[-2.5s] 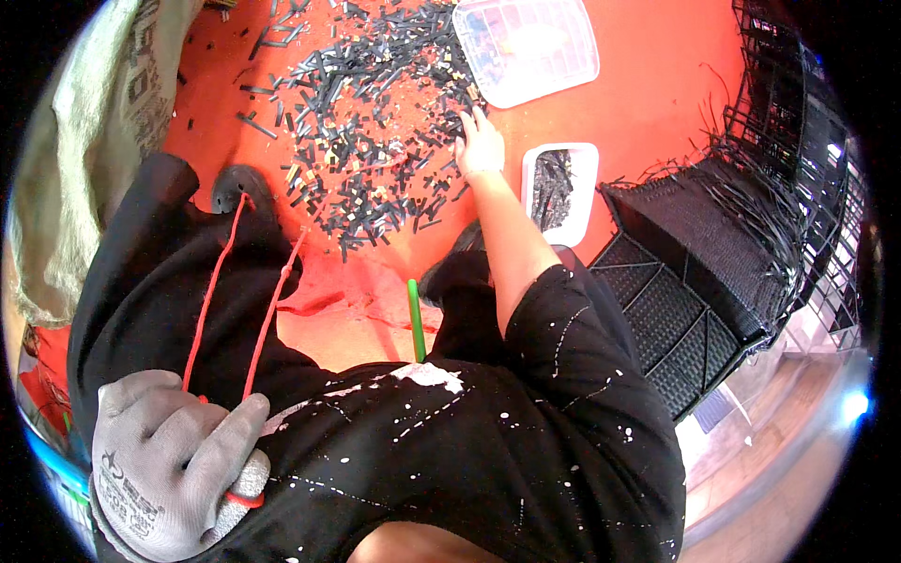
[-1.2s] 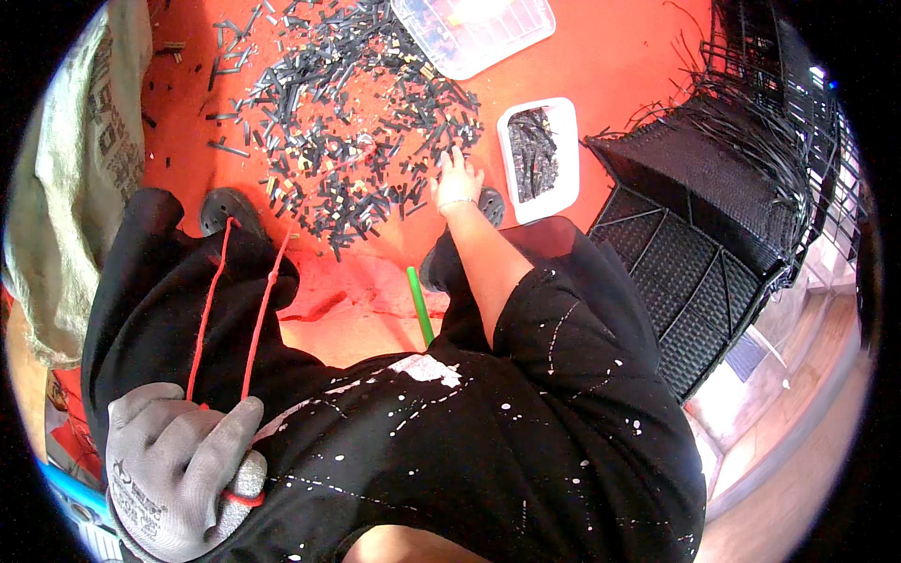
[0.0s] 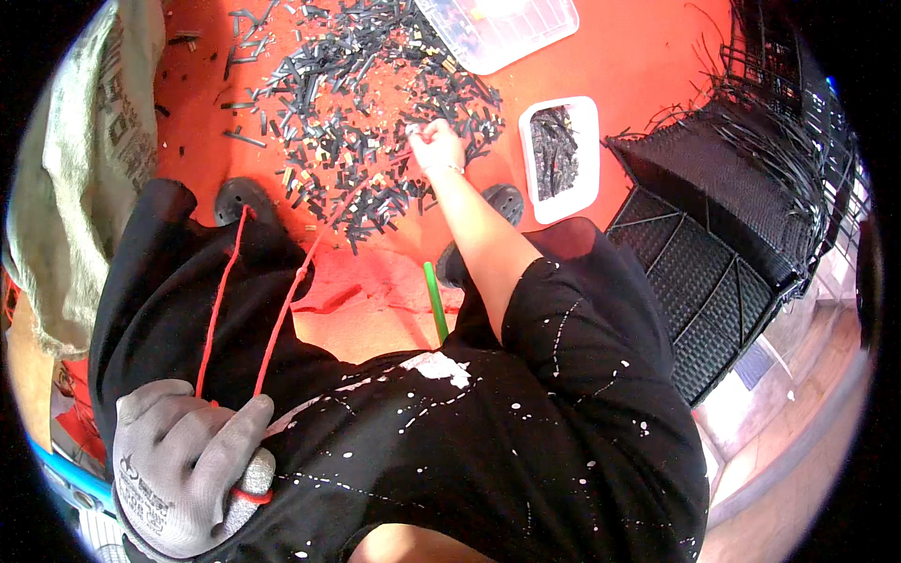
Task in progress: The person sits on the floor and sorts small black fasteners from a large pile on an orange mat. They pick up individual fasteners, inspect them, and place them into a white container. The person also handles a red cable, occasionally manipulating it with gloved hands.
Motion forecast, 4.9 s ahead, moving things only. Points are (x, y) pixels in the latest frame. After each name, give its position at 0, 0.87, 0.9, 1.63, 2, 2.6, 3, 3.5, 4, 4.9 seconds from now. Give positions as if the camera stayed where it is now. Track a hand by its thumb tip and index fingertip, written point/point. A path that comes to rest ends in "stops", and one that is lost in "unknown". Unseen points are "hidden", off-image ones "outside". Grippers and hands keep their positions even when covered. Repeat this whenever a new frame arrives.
red cord: (293, 289) (331, 299) (331, 301) (337, 294) (340, 316) (316, 310) (324, 303) (292, 294) (294, 290) (281, 297)
small round metal magnet: (414, 129) (488, 129) (489, 129) (497, 123) (501, 151) (473, 140) (468, 140) (437, 117) (433, 112) (395, 141)
left hand: (271, 467)/(252, 407) (291, 453)/(248, 378) (289, 453)/(247, 379) (287, 458)/(248, 385) (279, 451)/(248, 388) (280, 458)/(248, 400) (278, 458)/(249, 399) stops
right hand: (412, 131)/(428, 141) (488, 132)/(493, 132) (487, 134)/(493, 134) (495, 127)/(499, 131) (494, 150)/(499, 153) (459, 137)/(464, 139) (460, 148)/(465, 149) (434, 123)/(442, 125) (431, 115)/(437, 115) (400, 144)/(405, 145)

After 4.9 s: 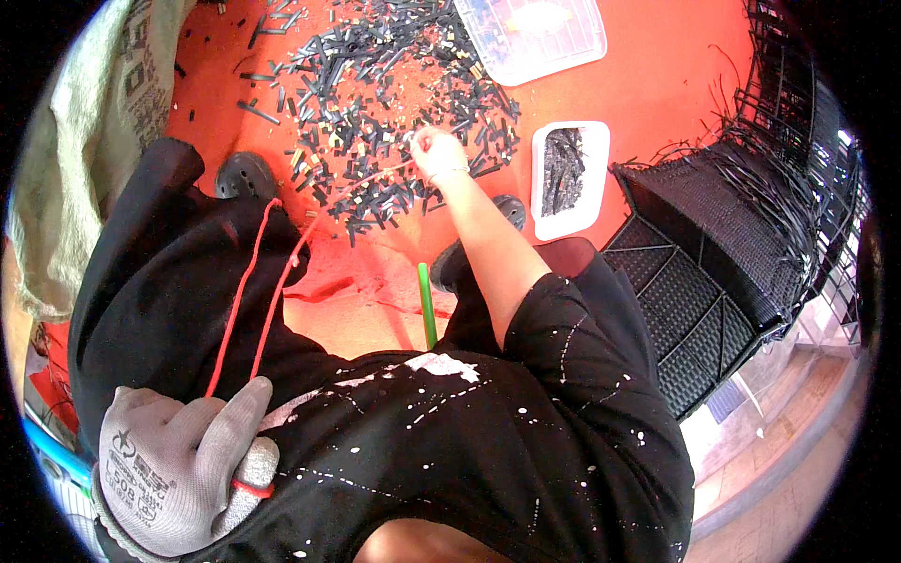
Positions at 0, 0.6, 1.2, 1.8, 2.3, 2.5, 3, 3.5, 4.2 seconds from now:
red cord: (282, 281) (289, 276) (291, 263) (324, 292) (318, 272) (319, 270) (315, 264) (335, 282) (336, 278)
small round metal magnet: (411, 138) (430, 125) (435, 113) (470, 120) (473, 87) (465, 95) (461, 90) (484, 118) (493, 109)
right hand: (415, 141)/(420, 144) (430, 128)/(436, 128) (434, 116)/(440, 117) (465, 124)/(471, 127) (467, 94)/(473, 96) (462, 101)/(468, 101) (461, 92)/(466, 93) (481, 117)/(488, 124) (486, 114)/(488, 121)

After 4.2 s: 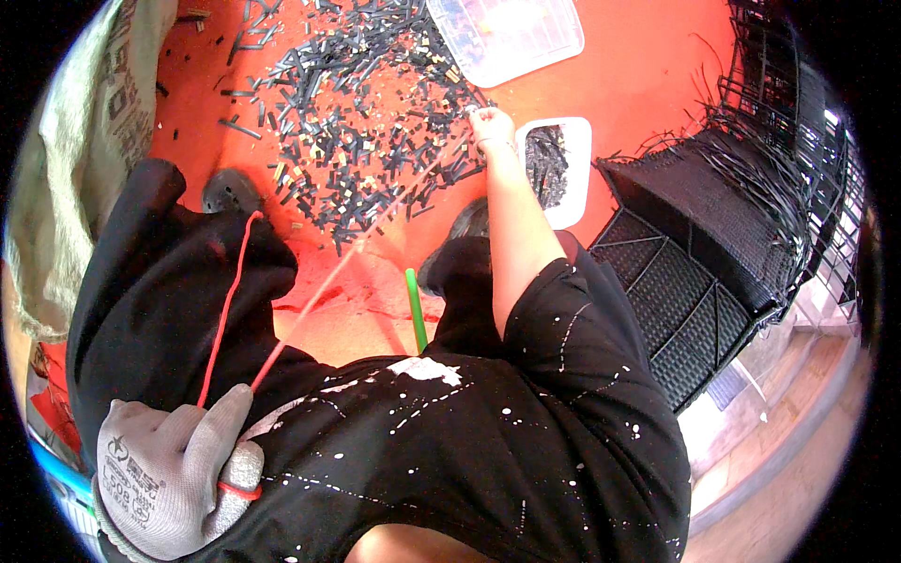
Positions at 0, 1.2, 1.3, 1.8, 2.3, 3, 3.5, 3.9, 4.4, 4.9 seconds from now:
red cord: (322, 289) (324, 296) (326, 296) (327, 298) (330, 298) (263, 341) (463, 562) (468, 558) outside outside
small round metal magnet: (473, 111) (471, 133) (470, 135) (480, 133) (468, 132) (503, 96) outside outside outside outside
left hand: (251, 461)/(226, 397) (263, 465)/(234, 400) (262, 461)/(234, 397) (264, 464)/(235, 401) (263, 462)/(238, 397) (278, 457)/(250, 417) outside/(469, 524) outside outside outside
right hand: (466, 117)/(469, 123) (467, 137)/(473, 143) (468, 138)/(474, 143) (476, 137)/(479, 141) (468, 137)/(473, 140) (519, 127)/(504, 104) outside outside outside outside

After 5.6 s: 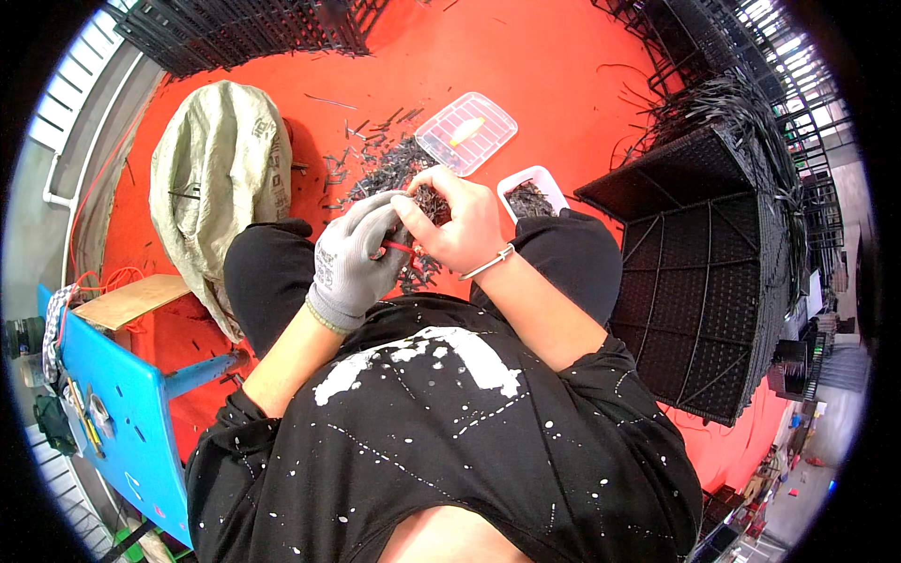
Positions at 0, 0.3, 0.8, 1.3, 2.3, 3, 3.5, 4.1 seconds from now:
small round metal magnet: (427, 204) (432, 205) (427, 223) (422, 223) (417, 221) (421, 216) (393, 205) (407, 204)
left hand: (401, 233)/(403, 206) (405, 232)/(407, 208) (421, 232)/(416, 229) (416, 234)/(408, 246) (408, 220)/(410, 245) (404, 220)/(411, 236) (382, 204)/(393, 228) (397, 204)/(405, 218)
right hand: (394, 207)/(420, 199) (402, 201)/(424, 201) (415, 189)/(417, 209) (410, 193)/(414, 216) (414, 191)/(411, 207) (422, 184)/(419, 201) (549, 115)/(544, 129) (581, 158)/(587, 163)

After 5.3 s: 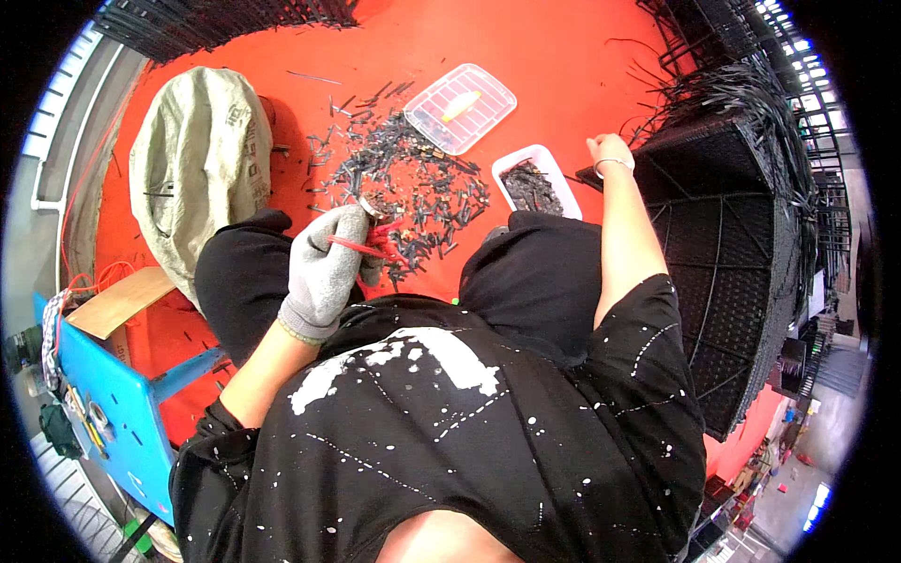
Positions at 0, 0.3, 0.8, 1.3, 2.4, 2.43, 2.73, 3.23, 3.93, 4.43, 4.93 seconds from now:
red cord: (377, 246) (373, 250) (385, 267) (379, 299) (381, 298) (381, 298) (379, 298) (380, 282) (381, 268) (350, 229) (366, 214)
small round metal magnet: (372, 205) (374, 209) (403, 248) (407, 246) (408, 241) (408, 241) (410, 243) (398, 230) (392, 217) (349, 186) (374, 181)
left hand: (358, 216)/(381, 221) (364, 222)/(383, 222) (387, 269)/(389, 235) (388, 267)/(388, 241) (388, 260)/(386, 236) (391, 260)/(387, 235) (397, 265)/(393, 239) (387, 249)/(391, 239) (380, 230)/(390, 224) (338, 197)/(349, 195) (364, 182)/(373, 189)
right hand: (586, 142)/(591, 144) (520, 111)/(512, 116) (394, 214)/(405, 258) (410, 215)/(401, 254) (408, 212)/(403, 250) (408, 212)/(403, 251) (413, 213)/(410, 255) (413, 213)/(397, 238) (430, 206)/(436, 238) (552, 130)/(566, 138) (580, 172)/(579, 171)

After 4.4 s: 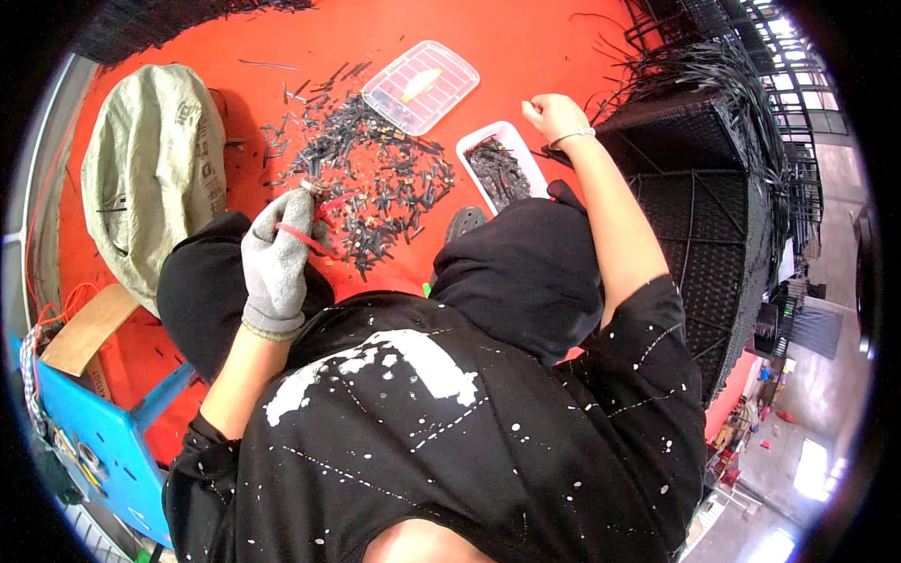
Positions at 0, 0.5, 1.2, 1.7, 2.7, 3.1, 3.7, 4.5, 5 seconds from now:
red cord: (317, 234) (330, 213) (335, 204) (331, 227) (332, 225) (330, 218) (343, 256) (325, 267) (327, 251)
small round metal magnet: (311, 186) (337, 176) (332, 158) (320, 166) (350, 165) (527, 74) (487, 109) (409, 210) (415, 165)
left hand: (301, 201)/(312, 196) (326, 179)/(336, 185) (318, 171)/(335, 163) (317, 194)/(324, 176) (324, 238)/(317, 191) (275, 278)/(287, 255) (266, 265)/(284, 255) (249, 254)/(269, 220) (243, 255)/(263, 225)
right hand: (522, 110)/(535, 118) (546, 150)/(545, 148) (484, 124)/(484, 122) (336, 183)/(330, 181) (358, 183)/(351, 179) (519, 84)/(527, 84) (487, 103)/(488, 109) (405, 212)/(414, 212) (410, 167)/(418, 168)

